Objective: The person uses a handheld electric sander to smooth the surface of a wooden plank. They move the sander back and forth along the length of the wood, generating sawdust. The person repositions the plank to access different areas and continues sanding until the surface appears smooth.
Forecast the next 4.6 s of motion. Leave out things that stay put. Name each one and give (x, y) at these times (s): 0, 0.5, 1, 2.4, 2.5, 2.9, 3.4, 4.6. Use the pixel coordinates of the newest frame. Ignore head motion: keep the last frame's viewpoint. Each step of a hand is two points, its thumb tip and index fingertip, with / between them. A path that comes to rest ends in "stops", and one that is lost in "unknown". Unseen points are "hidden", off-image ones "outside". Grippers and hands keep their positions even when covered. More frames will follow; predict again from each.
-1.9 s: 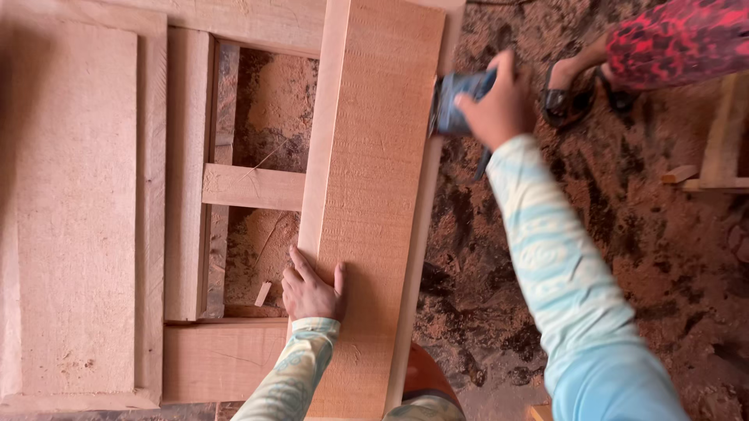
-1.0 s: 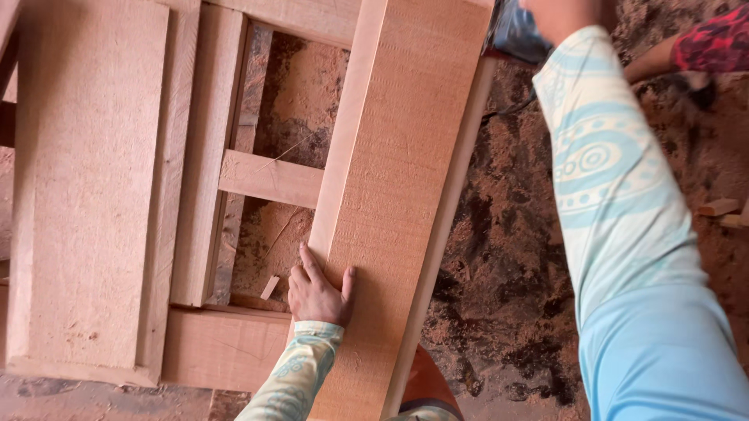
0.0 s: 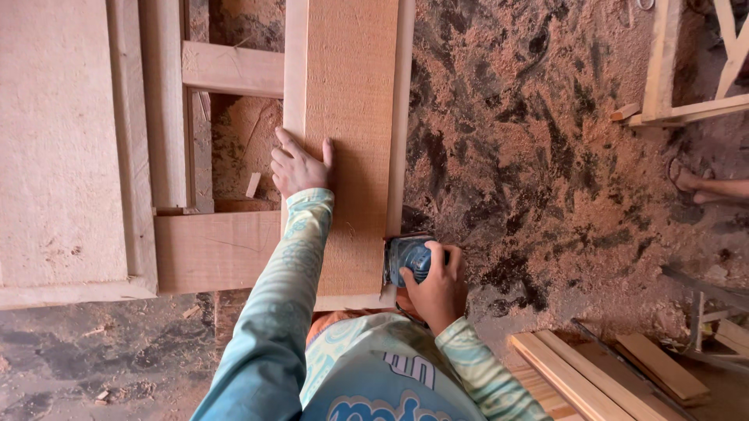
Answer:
blue electric palm sander: (411, 260) (414, 181) (412, 210) (407, 295) (407, 287) (406, 297) (409, 295) (412, 177)
right hand: (404, 270)/(426, 243) (410, 185)/(434, 159) (407, 222)/(432, 198) (398, 301)/(425, 279) (400, 302)/(427, 281) (397, 310)/(425, 290) (400, 307)/(428, 287) (409, 183)/(432, 159)

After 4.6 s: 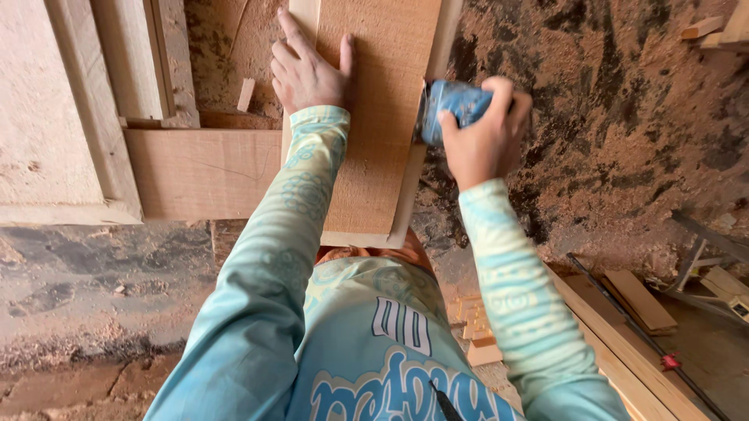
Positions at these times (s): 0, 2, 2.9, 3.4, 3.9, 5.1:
blue electric palm sander: (453, 112) outside (464, 55) outside hidden outside
left hand: (348, 37)/(274, 9) (341, 44)/(267, 16) (343, 54)/(272, 29) (353, 60)/(282, 29) (354, 49)/(280, 18) (351, 39)/(273, 8)
right hand: (447, 119)/(485, 91) outside (461, 61)/(496, 32) outside unknown

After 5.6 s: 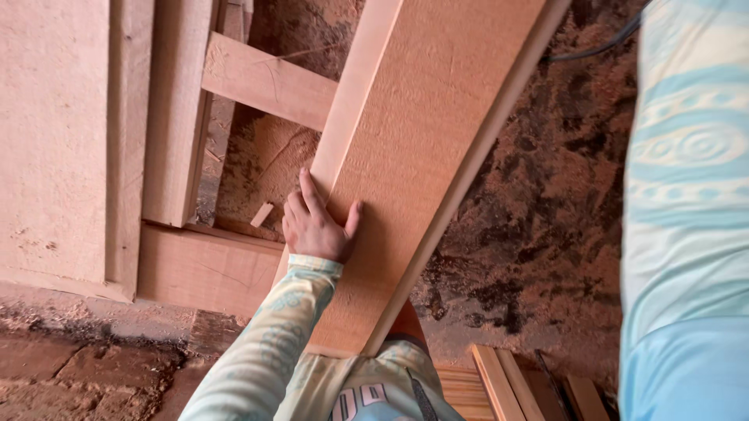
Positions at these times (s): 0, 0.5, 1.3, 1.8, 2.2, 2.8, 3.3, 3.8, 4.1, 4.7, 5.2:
blue electric palm sander: (517, 123) (548, 44) (392, 361) (487, 170) (496, 144) (509, 105) (372, 385) outside outside outside (226, 419)
left hand: (360, 203)/(299, 169) (356, 197)/(294, 166) (345, 200)/(278, 173) (344, 197)/(276, 167) (342, 203)/(277, 171) (334, 200)/(265, 170) (336, 231)/(280, 194) (316, 229)/(258, 194) (317, 236)/(263, 194) (318, 245)/(261, 201) (321, 234)/(270, 190)

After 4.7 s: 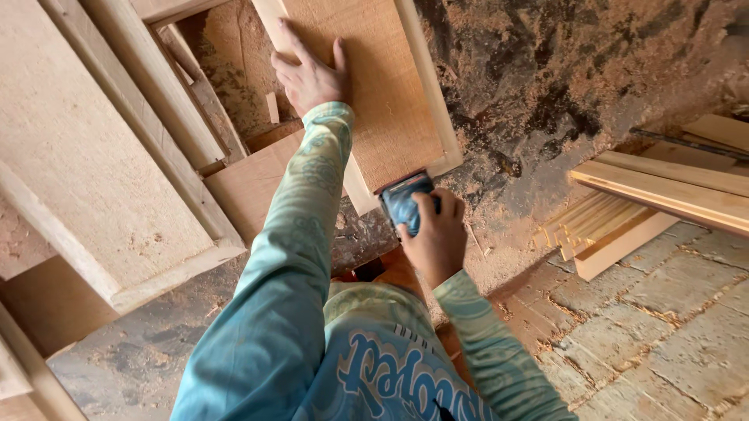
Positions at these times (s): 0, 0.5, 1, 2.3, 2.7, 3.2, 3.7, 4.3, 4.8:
blue electric palm sander: (407, 201) (391, 210) (446, 181) (396, 213) (445, 186) (439, 181) (413, 194) (398, 202) (380, 212)
right hand: (405, 225)/(417, 198) (387, 233)/(402, 207) (438, 205)/(458, 177) (392, 239)/(409, 214) (436, 210)/(457, 182) (426, 208)/(443, 180) (406, 217)/(422, 190) (385, 229)/(399, 204) (376, 235)/(389, 211)

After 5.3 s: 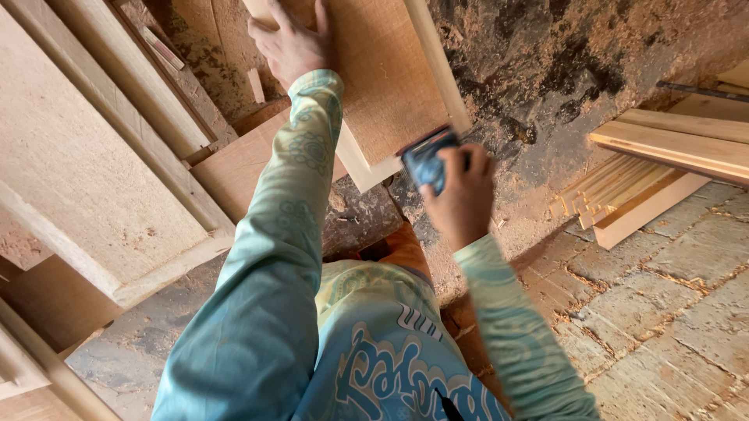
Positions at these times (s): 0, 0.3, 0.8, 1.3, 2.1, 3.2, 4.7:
blue electric palm sander: (431, 161) (406, 178) (438, 155) (410, 172) (391, 181) (427, 159) (463, 138)
right hand: (424, 187)/(440, 157) (400, 205)/(414, 177) (432, 180)/(450, 149) (406, 201)/(419, 171) (387, 209)/(401, 179) (424, 184)/(442, 155) (459, 161)/(476, 128)

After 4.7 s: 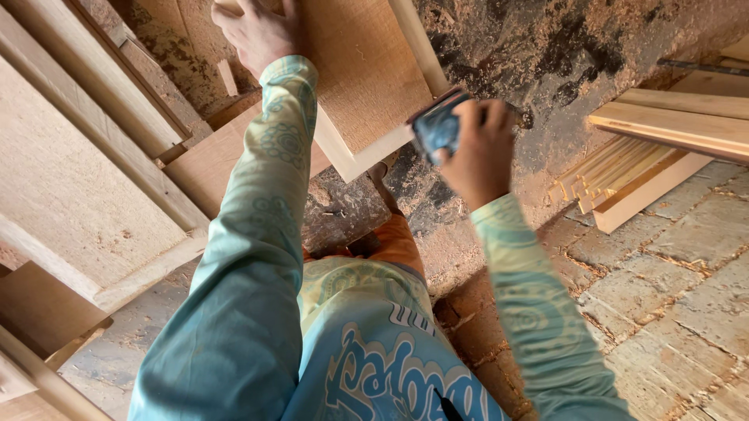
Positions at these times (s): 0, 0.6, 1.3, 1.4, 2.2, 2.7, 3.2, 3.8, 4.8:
blue electric palm sander: (442, 127) (381, 162) (438, 123) (414, 135) (393, 151) (453, 116) (372, 165) (384, 158) (386, 160)
right hand: (439, 151)/(455, 116) (377, 191)/(389, 159) (432, 144)/(450, 107) (415, 159)/(427, 126) (392, 176)/(406, 146) (448, 137)/(470, 96) (373, 193)/(385, 164) (381, 187)/(396, 157) (387, 182)/(402, 154)

